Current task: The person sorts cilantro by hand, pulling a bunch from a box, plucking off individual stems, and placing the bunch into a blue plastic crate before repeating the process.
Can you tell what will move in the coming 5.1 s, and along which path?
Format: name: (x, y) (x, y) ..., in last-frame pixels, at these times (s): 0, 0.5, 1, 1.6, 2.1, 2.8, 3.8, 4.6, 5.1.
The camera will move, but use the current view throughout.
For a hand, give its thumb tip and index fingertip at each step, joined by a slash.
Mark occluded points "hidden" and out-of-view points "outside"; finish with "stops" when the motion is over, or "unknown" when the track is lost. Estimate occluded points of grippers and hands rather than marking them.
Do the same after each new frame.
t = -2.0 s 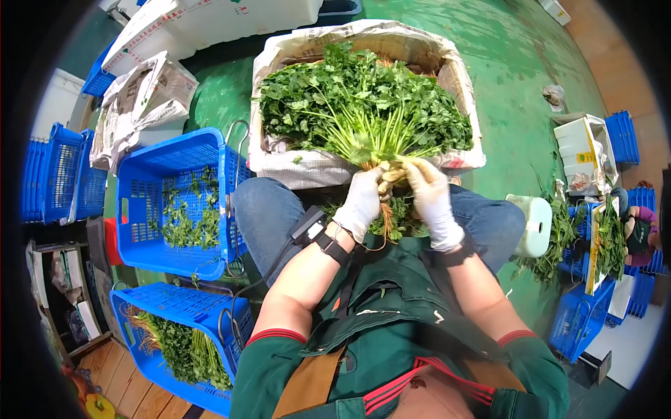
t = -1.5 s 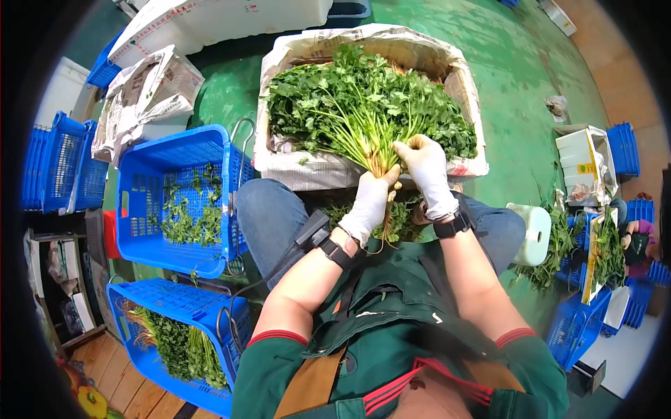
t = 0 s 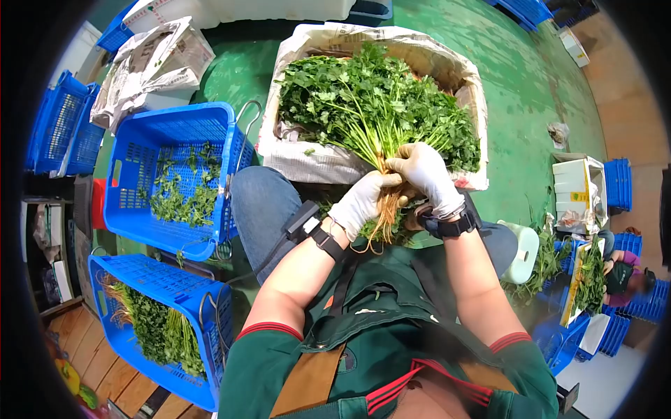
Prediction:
bunch of cilantro: (380, 136) (376, 134) (385, 140) (383, 139) (382, 137) (379, 125) (388, 131) (391, 124) (396, 119)
left hand: (401, 173)/(408, 174) (389, 155)/(399, 172) (383, 151)/(398, 170) (385, 155)/(398, 174) (391, 156)/(400, 175) (390, 166)/(395, 174) (396, 165)/(393, 178) (402, 182)/(388, 180) (409, 196)/(404, 190)
right hand: (390, 162)/(398, 165) (396, 114)/(401, 110) (423, 165)/(426, 161) (424, 162)/(421, 168) (394, 196)/(397, 188) (374, 152)/(379, 148) (413, 214)/(415, 202) (384, 140)/(391, 126) (378, 152)/(380, 151)

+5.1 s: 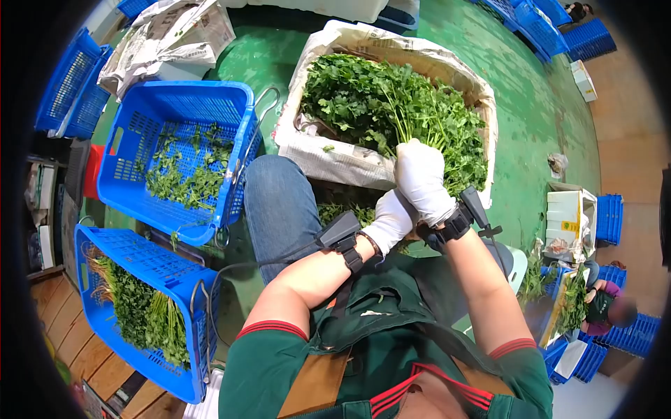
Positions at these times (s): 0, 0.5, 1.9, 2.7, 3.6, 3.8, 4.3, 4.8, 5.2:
bunch of cilantro: (421, 131) (419, 132) (417, 143) (415, 135) (415, 133) (412, 133) (413, 132) (405, 137) (407, 138)
left hand: (421, 207)/(416, 200) (416, 197)/(407, 191) (412, 164)/(411, 183) (418, 173)/(420, 180) (419, 179)/(424, 186) (418, 180)/(423, 185) (422, 179)/(421, 187) (413, 170)/(417, 182) (408, 168)/(414, 180)
right hand: (403, 159)/(405, 160) (403, 149)/(413, 141) (421, 247)/(420, 238) (425, 150)/(437, 155) (424, 143)/(437, 144) (420, 148)/(435, 152) (418, 143)/(420, 136) (416, 108)/(421, 111) (446, 140)/(441, 143)

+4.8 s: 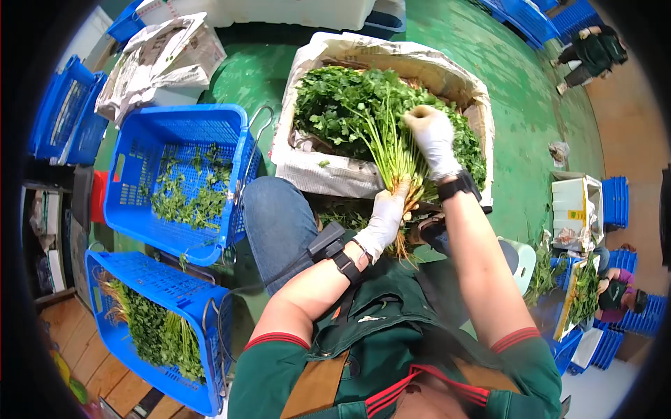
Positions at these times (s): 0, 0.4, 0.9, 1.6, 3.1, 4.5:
bunch of cilantro: (396, 147) (399, 148) (402, 148) (404, 151) (410, 149) (395, 159)
left hand: (407, 179)/(412, 190) (402, 177)/(410, 188) (409, 178)/(416, 188) (423, 192)/(420, 195) (408, 187)/(413, 181) (408, 196)/(412, 199)
right hand: (405, 116)/(410, 118) (434, 149)/(429, 152) (425, 186)/(423, 178) (417, 140)/(424, 138) (405, 197)/(407, 197) (411, 196)/(419, 176)

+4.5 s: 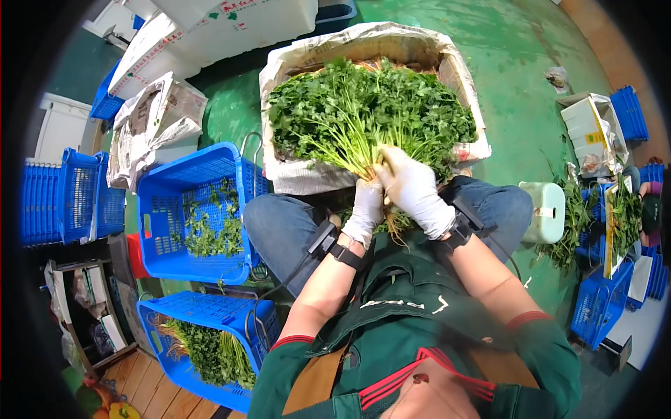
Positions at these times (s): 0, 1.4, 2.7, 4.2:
bunch of cilantro: (362, 141) (370, 142) (367, 147) (384, 134)
left hand: (386, 171)/(391, 173) (394, 173)/(397, 172) (383, 171)/(383, 176) (384, 201)/(373, 170)
right hand: (378, 171)/(382, 150) (407, 159)/(412, 163) (400, 169)/(403, 154) (412, 167)/(368, 166)

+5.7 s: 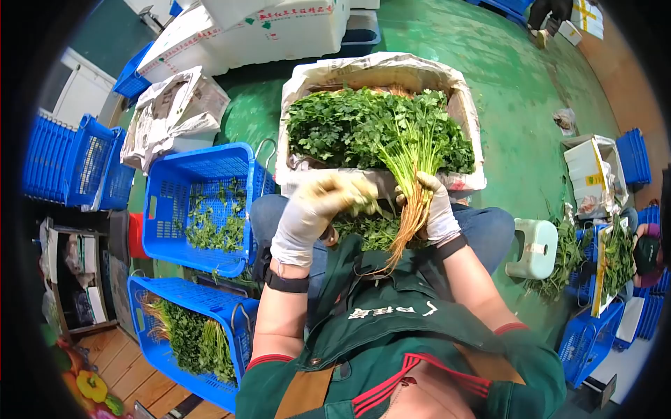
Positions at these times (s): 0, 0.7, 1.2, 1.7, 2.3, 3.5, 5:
bunch of cilantro: (416, 157) (421, 151) (420, 140) (383, 196) (161, 345) (215, 341) hidden
left hand: (353, 198)/(357, 199) (407, 210)/(403, 204) (379, 196)/(381, 146) (394, 232)/(392, 163) (145, 340)/(135, 313) (233, 351)/(231, 351) (423, 137)/(428, 116)
right hand: (422, 174)/(407, 172) (428, 168)/(410, 166) (432, 166)/(412, 165) (428, 179)/(420, 158) (212, 214)/(222, 242) (422, 135)/(411, 145) (426, 101)/(437, 110)

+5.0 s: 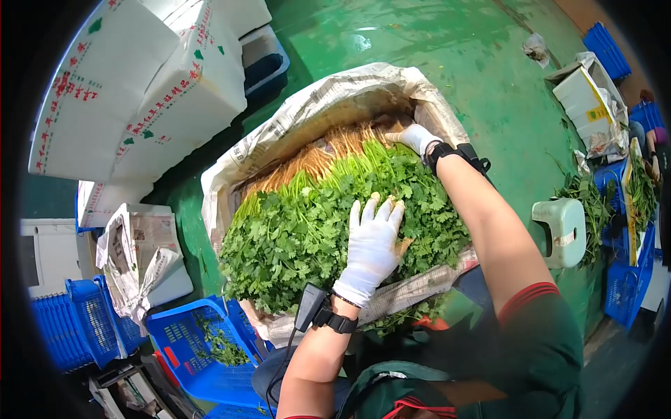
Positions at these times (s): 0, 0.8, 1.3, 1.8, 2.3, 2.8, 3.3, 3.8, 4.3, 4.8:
bunch of cilantro: (404, 178) (359, 179) (363, 176) (376, 182) (378, 186) (394, 209) (356, 265) (337, 292) (412, 332) (542, 337)
left hand: (406, 239)/(401, 203) (409, 237)/(402, 203) (380, 224)/(377, 207) (342, 134)/(329, 146) (348, 143)/(345, 151) (354, 139)/(360, 130) (333, 133)/(362, 127) (292, 165)/(338, 137) (394, 233)/(393, 222) (415, 212)/(427, 190)
right hand: (384, 138)/(404, 138) (324, 156)/(342, 141) (345, 126)/(347, 127) (345, 122)/(344, 122) (342, 126)/(348, 134) (322, 139)/(339, 138) (340, 178)/(330, 151) (330, 182)/(327, 161) (463, 295)/(466, 267) unknown

